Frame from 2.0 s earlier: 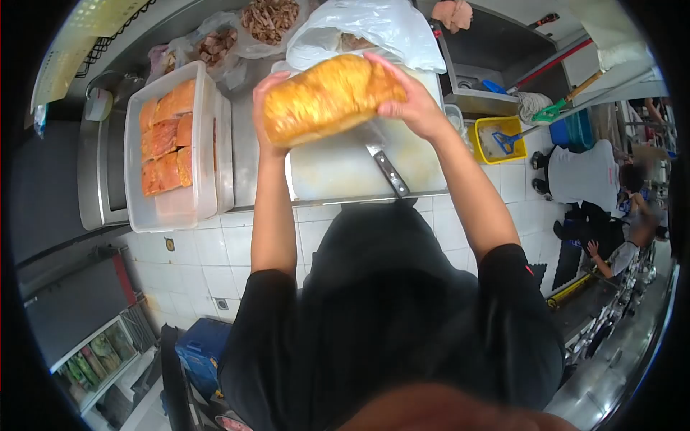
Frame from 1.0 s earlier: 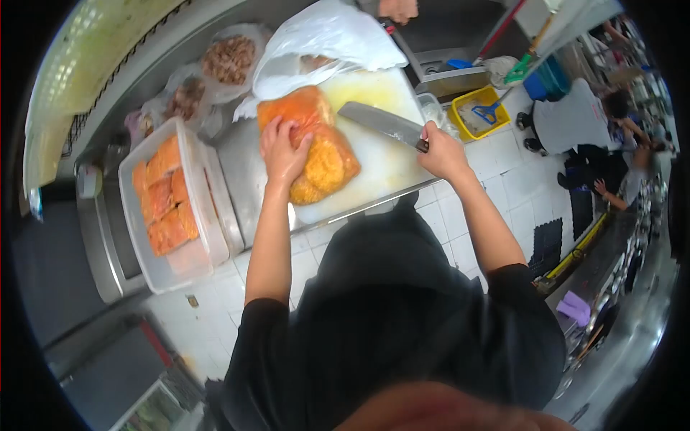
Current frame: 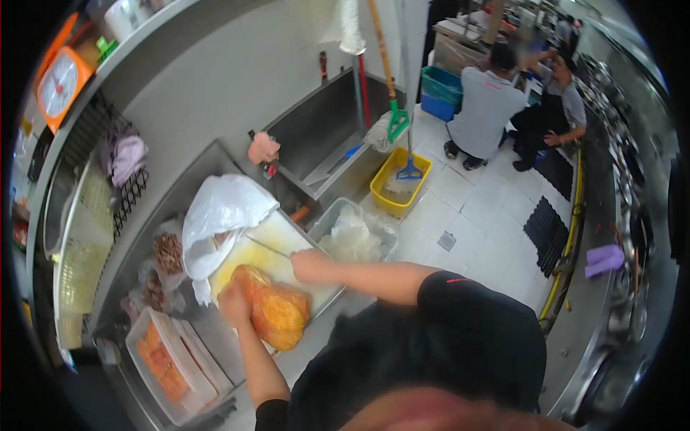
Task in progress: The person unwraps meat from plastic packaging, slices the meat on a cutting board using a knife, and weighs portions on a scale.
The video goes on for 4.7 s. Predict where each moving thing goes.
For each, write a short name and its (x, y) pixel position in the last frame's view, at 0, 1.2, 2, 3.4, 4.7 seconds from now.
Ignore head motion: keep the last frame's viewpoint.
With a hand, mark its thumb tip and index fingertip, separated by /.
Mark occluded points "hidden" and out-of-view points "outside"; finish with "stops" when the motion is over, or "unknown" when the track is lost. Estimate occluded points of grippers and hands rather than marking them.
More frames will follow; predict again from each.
large knife with dark handle: (280, 253) (266, 255) (268, 258) (245, 278) (280, 272)
left hand: (235, 284)/(224, 288) (233, 282)/(224, 290) (237, 283)/(232, 277) stops
right hand: (303, 269)/(298, 259) (280, 261)/(279, 256) (291, 262)/(288, 255) (262, 285)/(262, 275) (297, 278)/(297, 270)

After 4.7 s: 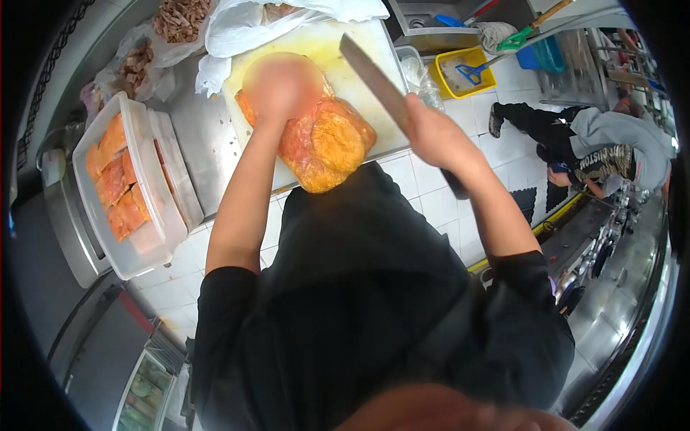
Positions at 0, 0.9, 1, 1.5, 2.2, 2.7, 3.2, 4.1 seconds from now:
large knife with dark handle: (395, 105) (345, 96) (344, 100) (353, 105) (379, 126) (361, 118) (355, 115) (347, 101)
right hand: (409, 124)/(408, 112) (352, 109)/(353, 98) (355, 116)/(356, 104) (362, 122)/(366, 113) (396, 144)/(397, 134) (383, 145)/(381, 138) (382, 147)/(379, 132) (366, 122)/(366, 119)

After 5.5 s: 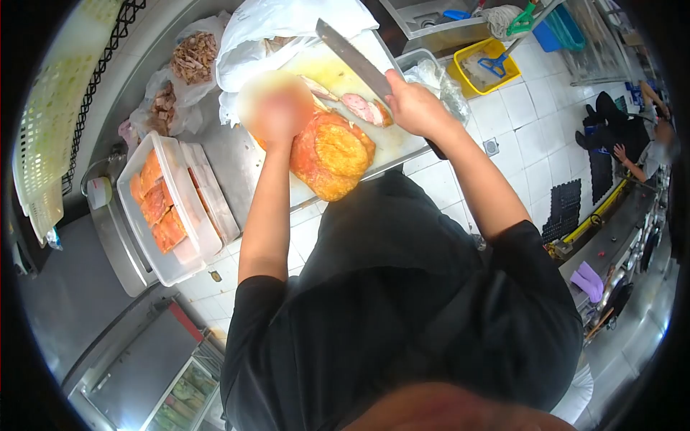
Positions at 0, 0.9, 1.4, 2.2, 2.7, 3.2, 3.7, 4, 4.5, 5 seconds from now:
large orange slab of cured meat: (317, 138) (316, 142) (316, 144) (309, 153) (307, 161) (309, 153) (310, 152) (301, 137) stops
large knife with dark handle: (373, 80) (361, 85) (399, 117) (404, 160) (351, 113) (370, 113) (382, 128) (384, 107) (345, 89) (349, 98)
pale oval meat trimming: (319, 88) (329, 76) (335, 69) stops
pink meat trimming with orange rind: (365, 109) (358, 103) (366, 106) (363, 94) stops
left hand: (284, 99)/(283, 96) (283, 98)/(281, 97) (346, 133)/(333, 113) (269, 132)/(257, 143) (256, 170)/(259, 182) (327, 188)/(284, 150) (343, 177)/(327, 119) (343, 149)/(313, 102) (312, 101)/(306, 88) (313, 100)/(308, 87)
right hand: (386, 101)/(388, 85) (367, 99)/(370, 85) (411, 133)/(411, 112) (417, 173)/(412, 156) (362, 123)/(356, 114) (386, 130)/(365, 92) (397, 152)/(388, 122) (401, 140)/(396, 123) (355, 93)/(357, 87) (361, 107)/(359, 94)

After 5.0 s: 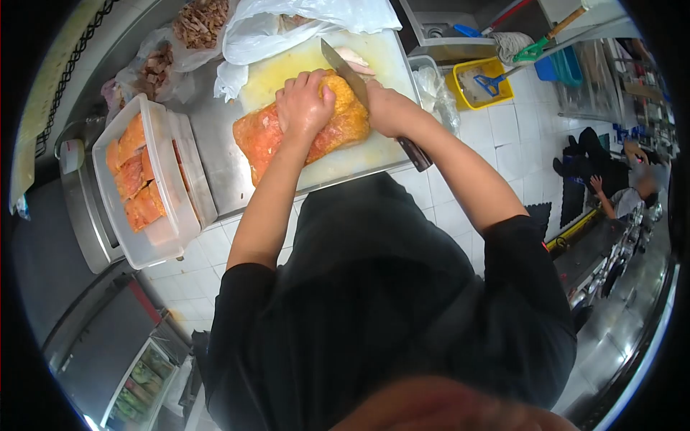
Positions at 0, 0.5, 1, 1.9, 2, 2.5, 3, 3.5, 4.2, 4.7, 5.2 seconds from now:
large orange slab of cured meat: (303, 125) (302, 127) (304, 127) (307, 120) (302, 121) (303, 133) (306, 133) (307, 132) (306, 133) (308, 132) (294, 146)
large knife with dark handle: (364, 95) (380, 115) (370, 107) (419, 136) (426, 163) (363, 124) (323, 89) (338, 102) (354, 128) (368, 136) (391, 141)
left hand: (326, 89)/(322, 74) (325, 88)/(323, 75) (327, 91)/(325, 79) (328, 144)/(329, 91) (327, 141)/(319, 88) (301, 124)/(263, 111) (294, 81)/(290, 70) (296, 79)/(295, 66) (299, 79)/(292, 72) (312, 83)/(294, 61) (271, 110)/(246, 103)
right hand: (376, 106)/(375, 92) (392, 127)/(387, 100) (382, 127)/(380, 112) (431, 150)/(431, 142) (437, 177)/(435, 169) (373, 133)/(370, 125) (333, 102)/(332, 87) (349, 113)/(347, 100) (370, 146)/(367, 133) (381, 152)/(383, 141) (401, 154)/(402, 142)

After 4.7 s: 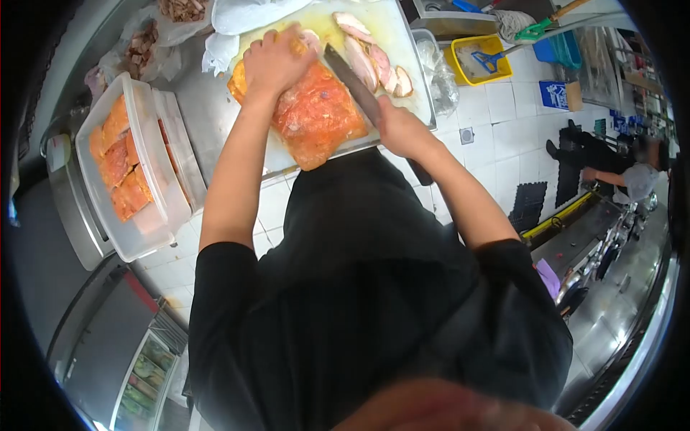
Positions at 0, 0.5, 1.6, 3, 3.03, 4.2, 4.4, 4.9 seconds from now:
large orange slab of cured meat: (305, 102) (289, 118) (303, 116) (300, 115) (299, 115) (309, 112) (304, 114) (293, 118)
large knife with dark handle: (370, 106) (396, 110) (396, 99) (369, 85) (374, 77) (428, 79) (437, 73) (365, 85)
left hand: (309, 51)/(289, 28) (264, 79)/(236, 74) (312, 54)/(311, 38) (324, 72)/(323, 63) (324, 73)/(323, 64) (356, 66)/(356, 50) (274, 89)/(251, 78) (242, 127)/(242, 128)
right hand: (384, 123)/(386, 111) (407, 124)/(407, 112) (404, 117)/(406, 99) (383, 104)/(383, 86) (386, 99)/(387, 81) (438, 93)/(436, 80) (446, 89)/(443, 73) (384, 102)/(378, 84)

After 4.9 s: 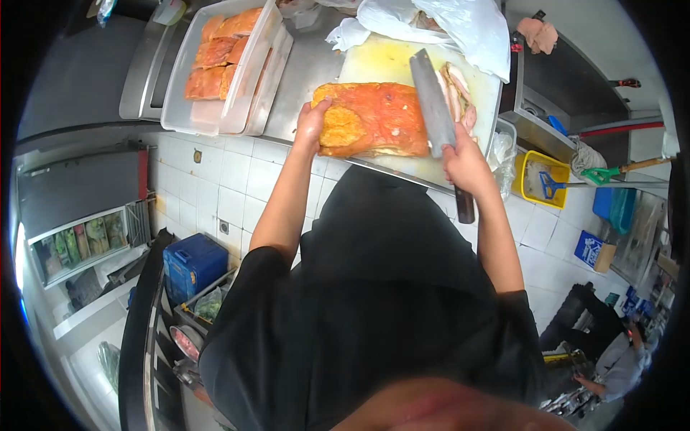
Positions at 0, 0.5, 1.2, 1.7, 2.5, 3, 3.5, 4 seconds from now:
large orange slab of cured meat: (371, 120) (364, 113) (361, 113) (356, 111) (352, 109) (353, 107) (365, 111) (377, 114)
large knife with dark handle: (440, 127) (356, 118) (347, 118) (347, 120) (351, 129) (358, 124) (361, 132) (364, 158)
left hand: (330, 98)/(328, 101) (332, 91)/(333, 82) stops
right hand: (446, 148)/(450, 133) (361, 134)/(370, 126) (352, 133)/(359, 129) (350, 139)/(359, 130) (350, 137)/(361, 132) (358, 156)/(365, 144) (361, 164)/(367, 155) (372, 188)/(378, 178)

